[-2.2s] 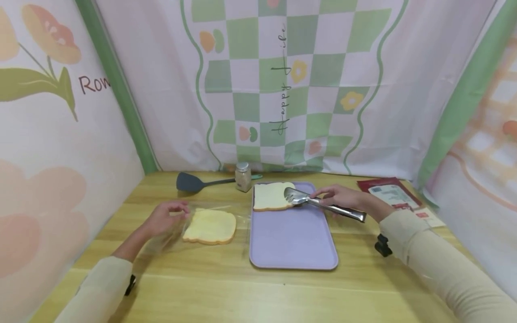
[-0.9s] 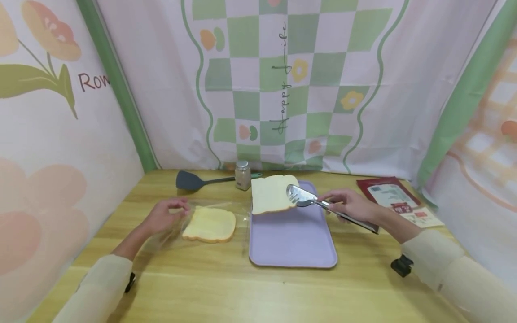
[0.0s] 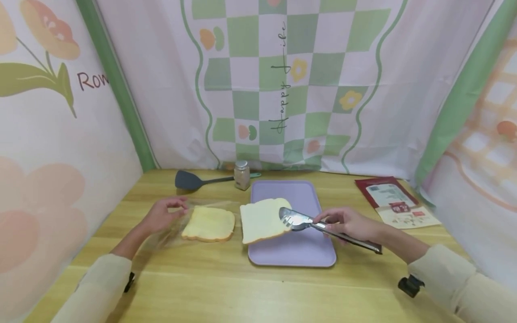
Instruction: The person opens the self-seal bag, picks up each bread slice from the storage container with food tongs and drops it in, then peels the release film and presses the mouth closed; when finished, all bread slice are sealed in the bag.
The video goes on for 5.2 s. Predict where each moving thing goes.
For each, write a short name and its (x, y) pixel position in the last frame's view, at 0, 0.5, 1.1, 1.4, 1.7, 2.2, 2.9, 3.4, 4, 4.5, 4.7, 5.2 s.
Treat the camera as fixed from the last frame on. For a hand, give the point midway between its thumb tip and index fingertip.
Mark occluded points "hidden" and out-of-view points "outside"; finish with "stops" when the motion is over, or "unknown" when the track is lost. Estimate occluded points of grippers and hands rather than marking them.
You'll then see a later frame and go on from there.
metal food tongs: (327, 230) (323, 230) (316, 231) (315, 229) (316, 230) (319, 232) (316, 232) (307, 231) (299, 232) (286, 235) (280, 236) (268, 237)
white bread slice: (265, 220) (262, 220) (255, 221) (256, 217) (258, 217) (258, 218) (255, 220) (249, 217) (242, 218) (230, 220) (225, 220) (214, 222)
right hand: (329, 226) (325, 225) (317, 226) (318, 225) (319, 226) (321, 227) (318, 227) (310, 226) (301, 227) (289, 231) (284, 231) (272, 233)

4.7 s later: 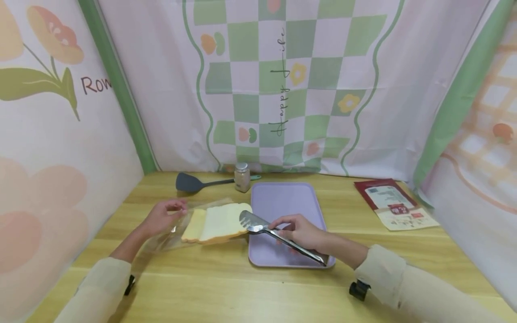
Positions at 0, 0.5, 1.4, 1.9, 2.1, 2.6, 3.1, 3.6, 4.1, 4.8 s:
metal food tongs: (280, 237) (268, 238) (255, 238) (252, 239) (252, 240) (253, 239) (255, 236) (267, 236) (287, 235) (318, 231)
white bread slice: (225, 222) (215, 223) (205, 224) stops
right hand: (284, 232) (272, 234) (260, 233) (256, 234) (256, 235) (257, 234) (259, 230) (273, 233) (294, 232) (333, 232)

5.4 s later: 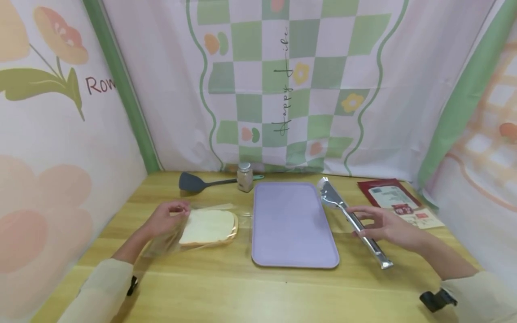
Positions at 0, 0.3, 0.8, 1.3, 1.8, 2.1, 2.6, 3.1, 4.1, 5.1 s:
left hand: (200, 214) (201, 214) (202, 215) (200, 215) (202, 216) (203, 215) (206, 205) (222, 201) (237, 203) (239, 213)
right hand: (363, 222) (370, 221) (370, 220) (362, 223) (363, 224) (363, 212) (308, 226) (265, 242) (244, 262) (251, 262)

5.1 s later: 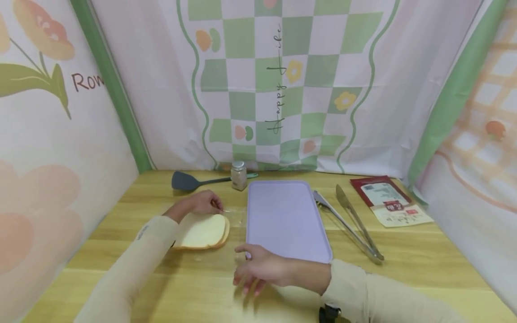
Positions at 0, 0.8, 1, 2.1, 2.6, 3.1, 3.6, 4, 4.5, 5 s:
left hand: (232, 212) (245, 208) stops
right hand: (245, 262) (263, 219) (260, 212) (252, 208) stops

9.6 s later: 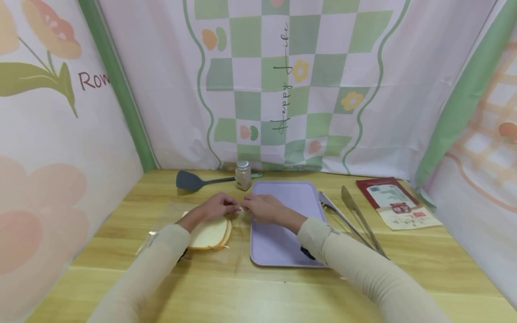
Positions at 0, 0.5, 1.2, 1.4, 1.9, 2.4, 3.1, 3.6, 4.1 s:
thin clear release film strip: hidden (244, 225) (247, 237) (248, 239) (251, 247) (260, 257) (267, 284) (272, 310) (298, 263)
right hand: (260, 211) (260, 218) (265, 233) (268, 236) (276, 247) (288, 262) (306, 304) (320, 320) (342, 273)

